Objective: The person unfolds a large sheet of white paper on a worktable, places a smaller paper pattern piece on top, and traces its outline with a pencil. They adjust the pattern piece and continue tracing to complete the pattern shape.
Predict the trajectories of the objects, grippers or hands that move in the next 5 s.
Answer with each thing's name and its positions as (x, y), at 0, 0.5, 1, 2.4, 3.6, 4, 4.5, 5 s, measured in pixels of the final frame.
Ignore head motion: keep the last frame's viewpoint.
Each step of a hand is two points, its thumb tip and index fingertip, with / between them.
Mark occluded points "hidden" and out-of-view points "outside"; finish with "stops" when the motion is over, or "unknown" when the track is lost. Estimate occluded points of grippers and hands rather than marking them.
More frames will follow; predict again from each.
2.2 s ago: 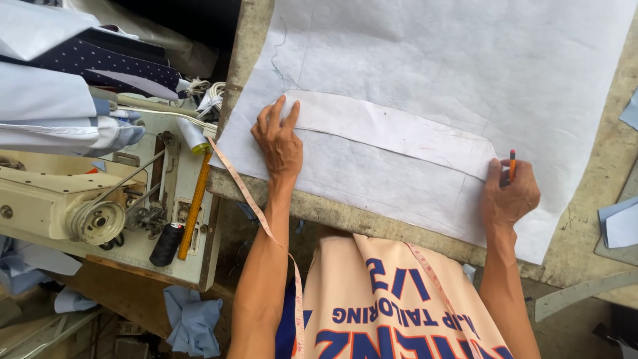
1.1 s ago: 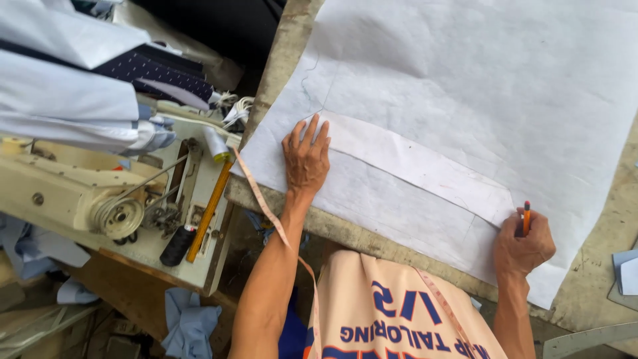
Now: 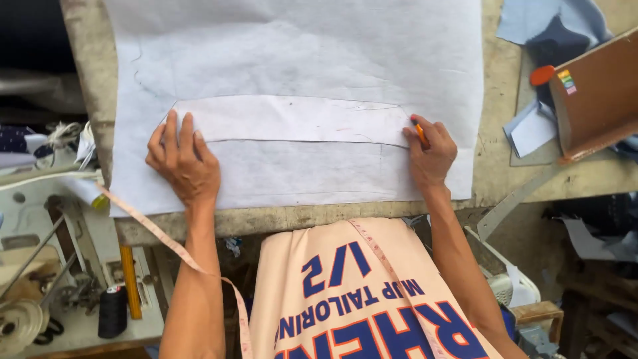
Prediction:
long white paper collar pattern piece: (293, 119) (288, 119) (296, 122) (285, 123) (276, 122) (276, 121) (278, 123) (281, 123)
orange pencil: (421, 133) (418, 132) (421, 135) (408, 138) stops
left hand: (196, 131)/(192, 116) (193, 132)/(186, 118) (204, 132)/(186, 120) (237, 131)/(216, 118) (232, 128)/(188, 109) (233, 127)/(189, 110) stops
right hand: (405, 127)/(414, 117) (403, 127)/(411, 117) (406, 125)/(412, 119) (393, 129)/(394, 121) (393, 132)/(400, 116) stops

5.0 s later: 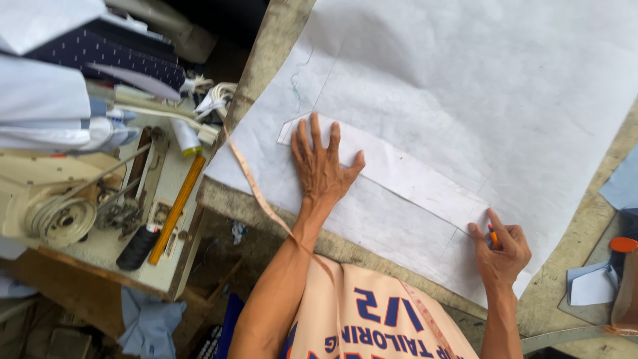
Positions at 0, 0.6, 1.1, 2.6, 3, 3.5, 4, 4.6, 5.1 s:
orange pencil: (493, 236) (493, 234) (493, 233) (504, 231) (501, 229) (567, 176) (320, 91) (304, 96) (330, 82)
right hand: (474, 222)/(491, 210) (476, 220)/(494, 209) (474, 221)/(494, 208) (486, 218)/(497, 233) (489, 217)/(498, 208) (589, 152)/(532, 153) (313, 93)/(306, 98) (301, 98)/(293, 106) (325, 93)/(322, 96)

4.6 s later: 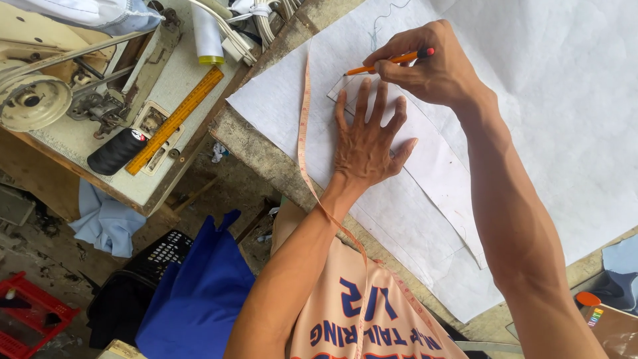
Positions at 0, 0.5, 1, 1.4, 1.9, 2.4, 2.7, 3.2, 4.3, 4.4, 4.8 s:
orange pencil: (389, 63) (429, 59) (388, 68) (448, 70) (426, 96) (560, 245) (454, 194) (456, 188) (453, 189) (449, 195) (414, 253)
left hand: (415, 138)/(400, 100) (414, 139)/(401, 101) (415, 137)/(402, 101) (415, 139)/(401, 101) (419, 138)/(404, 100) (414, 141)/(401, 102) (418, 141)/(407, 104) (402, 122)/(435, 117) (383, 110)/(409, 168) (392, 118)/(413, 172) (395, 121)/(416, 171)
right hand: (385, 64)/(369, 70) (417, 71)/(410, 71) (384, 73)/(366, 71) (433, 70)/(421, 66) (418, 94)/(405, 92) (540, 233)/(524, 242) (448, 196)/(447, 207) (443, 194)/(445, 202) (438, 189)/(445, 198) (447, 193)/(448, 201) (441, 251)/(415, 223)

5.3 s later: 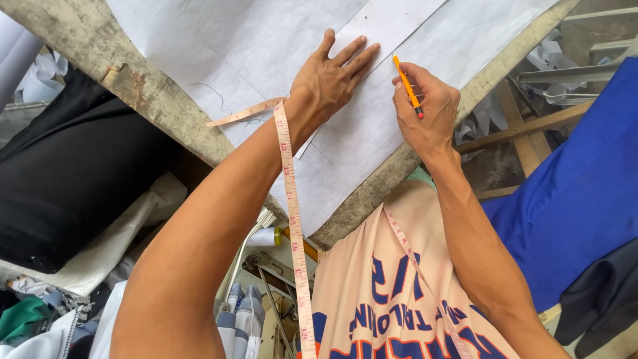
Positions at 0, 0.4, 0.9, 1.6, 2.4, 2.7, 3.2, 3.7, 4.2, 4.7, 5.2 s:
orange pencil: (408, 87) (366, 98) (336, 189) (372, 107) (326, 175) (323, 185) (348, 197) (390, 107) (311, 243) outside outside
left hand: (332, 93)/(374, 61) (338, 90)/(377, 61) (329, 83)/(377, 59) (336, 86)/(379, 63) (337, 85)/(377, 66) (331, 90)/(380, 62) (330, 95)/(379, 63) (335, 99)/(378, 65) (342, 90)/(378, 64) (310, 97)/(365, 64) (473, 18)/outside
right hand: (402, 82)/(400, 65) (363, 96)/(364, 97) (326, 191)/(319, 183) (362, 107)/(360, 104) (317, 172)/(312, 174) (317, 172)/(324, 183) (339, 194)/(343, 200) (380, 107)/(383, 91) (308, 237)/(307, 238) (429, 7)/outside (423, 1)/outside

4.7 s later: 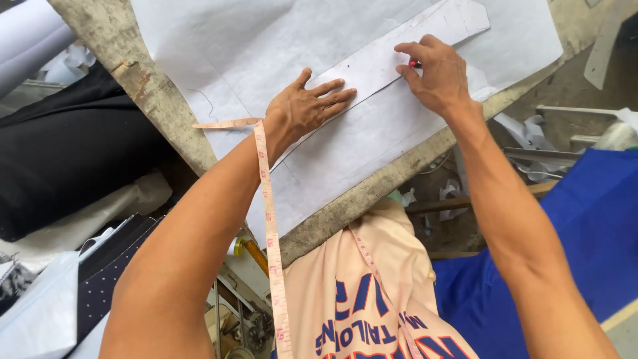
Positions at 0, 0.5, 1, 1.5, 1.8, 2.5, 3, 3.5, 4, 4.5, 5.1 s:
long white paper collar pattern piece: (365, 72) (365, 72) (365, 72) (365, 72) (365, 72) (365, 72) (365, 72) (365, 72) (365, 72) (358, 76) (343, 88)
orange pencil: (416, 65) (431, 55) outside (358, 33) (360, 36) outside (434, 72) (396, 86) outside (506, 4) (511, 11)
left hand: (291, 124)/(343, 107) (429, 87)/(389, 59) (426, 82)/(391, 50) (426, 76)/(389, 49) (426, 74)/(392, 49) (405, 72)/(388, 53) (360, 76)/(387, 64) (372, 65)/(390, 69) (388, 70)/(393, 53) (392, 87)/(375, 43) (366, 106)/(340, 69)
right hand: (401, 73)/(398, 54) (397, 67)/(400, 57) outside/(366, 2) (360, 23)/(350, 42) (364, 29)/(355, 45) outside (432, 77)/(428, 76) (407, 81)/(411, 84) outside (456, 26)/(472, 14) (444, 38)/(477, 14)

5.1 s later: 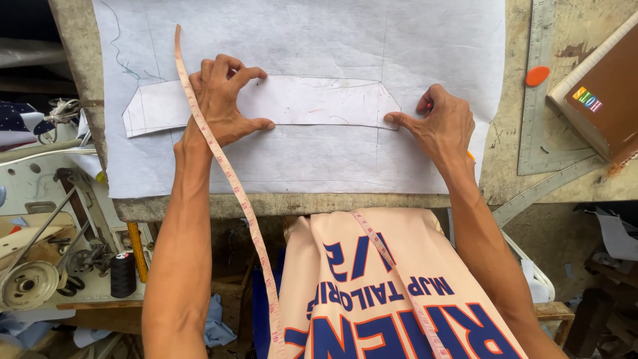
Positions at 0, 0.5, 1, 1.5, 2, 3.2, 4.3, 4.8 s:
left hand: (273, 130)/(265, 81) (263, 126)/(254, 82) (269, 125)/(260, 79) (271, 123)/(261, 78) (270, 117)/(257, 82) (265, 113)/(255, 86) (341, 116)/(338, 88) (344, 115)/(338, 86)

